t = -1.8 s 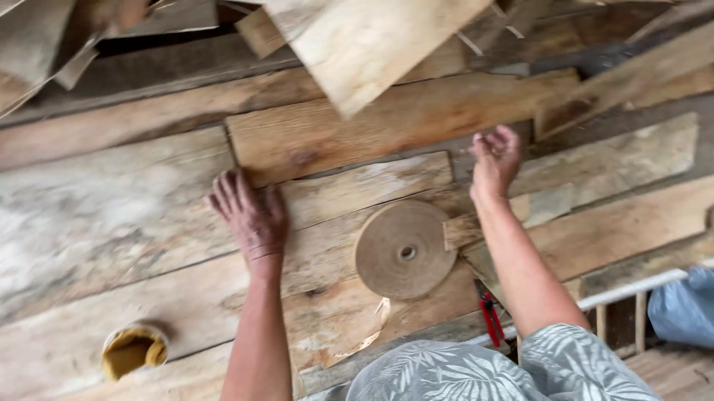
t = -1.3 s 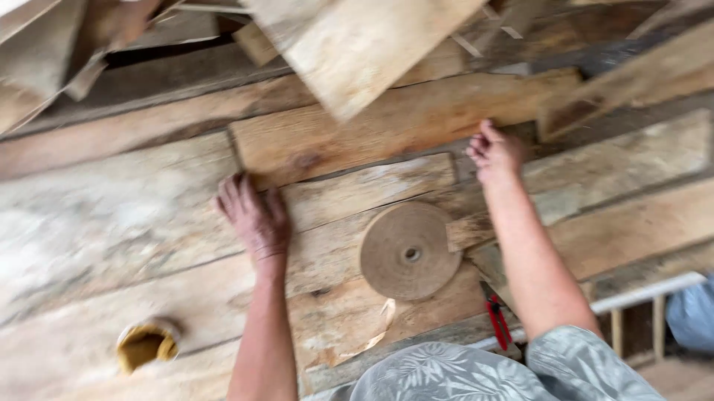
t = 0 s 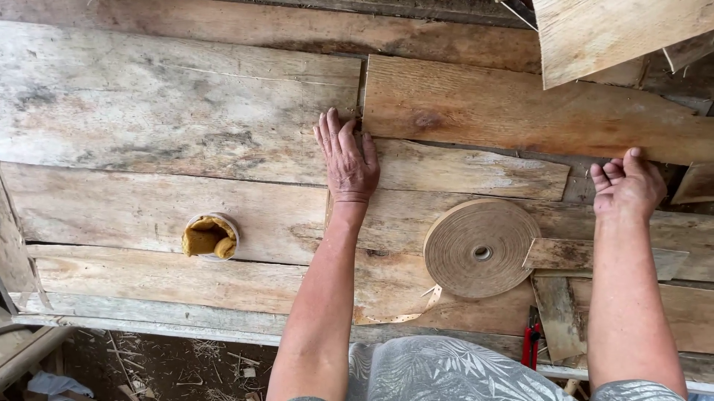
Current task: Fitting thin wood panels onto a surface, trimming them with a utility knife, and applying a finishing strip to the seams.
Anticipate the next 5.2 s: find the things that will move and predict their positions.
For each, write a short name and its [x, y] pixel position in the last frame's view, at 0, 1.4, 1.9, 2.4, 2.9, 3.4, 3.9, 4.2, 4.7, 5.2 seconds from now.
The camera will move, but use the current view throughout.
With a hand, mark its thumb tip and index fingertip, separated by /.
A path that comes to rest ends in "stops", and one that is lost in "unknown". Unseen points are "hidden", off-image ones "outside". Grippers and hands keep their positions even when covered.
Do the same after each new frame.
red utility knife: [531, 340] [531, 340] [529, 338] [545, 359] [376, 182] [352, 136] [347, 142] [344, 151] [346, 133] [447, 171]
left hand: [364, 135]/[353, 120] [364, 139]/[361, 124] [367, 144]/[366, 132] [324, 127]/[330, 93] [333, 114]/[327, 70] [331, 108]/[323, 65] [334, 108]/[323, 64] [335, 109]/[326, 65] [334, 108]/[324, 64] [339, 114]/[326, 62]
right hand: [628, 148]/[628, 149] [546, 324]/[563, 315] [518, 350]/[531, 344] [532, 373]/[538, 360] [379, 200]/[388, 168] [360, 160]/[363, 125] [351, 168]/[358, 133] [348, 180]/[356, 144] [355, 161]/[358, 124] [418, 179]/[428, 181]

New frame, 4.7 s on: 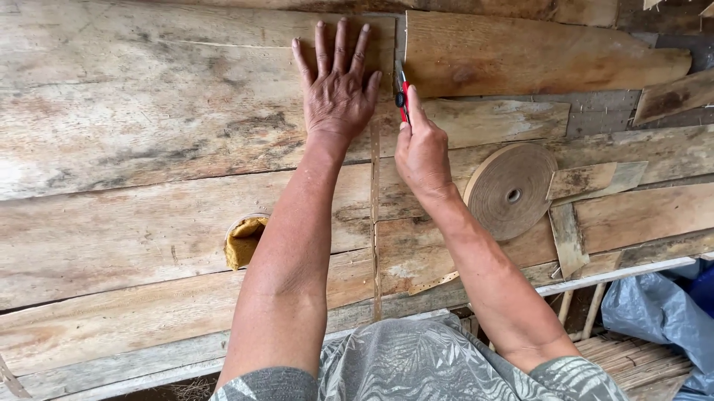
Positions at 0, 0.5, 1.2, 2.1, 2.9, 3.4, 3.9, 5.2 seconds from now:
red utility knife: [403, 97] [504, 119] [467, 70] [618, 71] [612, 75] [607, 72] [607, 70] [611, 68]
left hand: [380, 74]/[367, 26] [395, 78]/[369, 23] [392, 81]/[364, 25] [416, 58]/[396, 76] [401, 59]/[396, 85] [395, 65]/[383, 90] [420, 67]/[423, 32] [415, 82]/[407, 34]
right hand: [410, 126]/[413, 86] [468, 135]/[479, 135] [432, 93]/[438, 97] [566, 80]/[581, 80] [563, 82]/[575, 86] [557, 83]/[570, 89] [560, 78]/[571, 86] [564, 78]/[579, 85]

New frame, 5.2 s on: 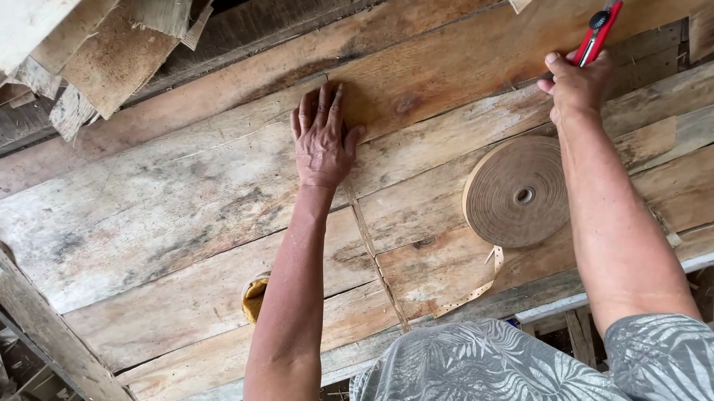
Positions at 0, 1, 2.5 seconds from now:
long orange-brown wood veneer panel: [493, 51] [526, 49] [583, 42]
left hand: [363, 126]/[340, 87] [373, 136]/[356, 94] [382, 138]/[367, 90]
right hand: [550, 52]/[571, 54] [547, 55]/[562, 62] [577, 64]/[590, 64]

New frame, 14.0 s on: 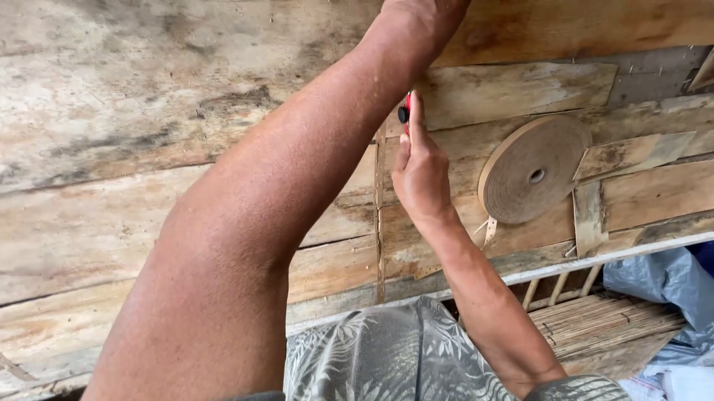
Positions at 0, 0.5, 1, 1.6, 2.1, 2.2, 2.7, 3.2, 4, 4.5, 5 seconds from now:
long orange-brown wood veneer panel: [586, 25] [586, 25] [586, 25] [586, 25] [586, 25] [586, 25] [586, 25] [600, 1] outside outside outside
red utility knife: [407, 111] [405, 97] [402, 103] [409, 116] [422, 139] [420, 139] [416, 140] [418, 146] stops
right hand: [407, 132]/[416, 86] [406, 133]/[419, 85] [402, 133]/[421, 81] [414, 143]/[422, 118] [431, 150]/[436, 140] [430, 150]/[435, 139] [425, 148]/[433, 139] [451, 112]/[449, 96] [435, 65]/[441, 50] [430, 61]/[438, 53] [421, 65]/[433, 54]

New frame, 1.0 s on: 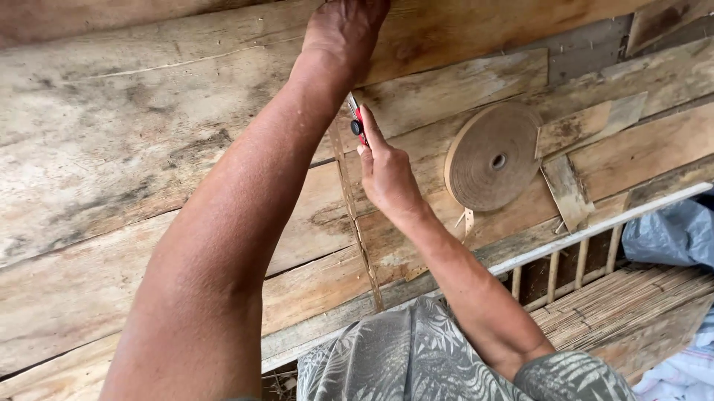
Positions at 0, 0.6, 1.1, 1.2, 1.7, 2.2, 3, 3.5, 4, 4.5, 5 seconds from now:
long orange-brown wood veneer panel: [508, 22] [508, 22] [508, 22] [508, 22] [508, 22] [505, 6] [500, 2] outside outside [482, 2] [482, 2]
red utility knife: [358, 125] [368, 135] [385, 153] [383, 153] [380, 155] [383, 160] [383, 160] [383, 160] [383, 160] [381, 157] [370, 118]
left hand: [346, 45]/[379, 4] [335, 47]/[364, 21] [341, 60]/[362, 11] [345, 48]/outside [369, 90]/[367, 8] [376, 72]/[381, 45] [349, 104]/[344, 100] [348, 111]/[350, 96] [349, 108]/[351, 95] [333, 104]/[330, 88] [332, 104]/[330, 88]
right hand: [362, 151]/[366, 104] [374, 158]/[377, 135] [393, 161]/[395, 152] [392, 161]/[394, 151] [387, 161]/[392, 151] [404, 124]/[398, 111] [382, 86]/[384, 72] [377, 84]/[382, 76] [369, 88]/[376, 77] [384, 164]/[391, 141] [381, 145]/[376, 106]

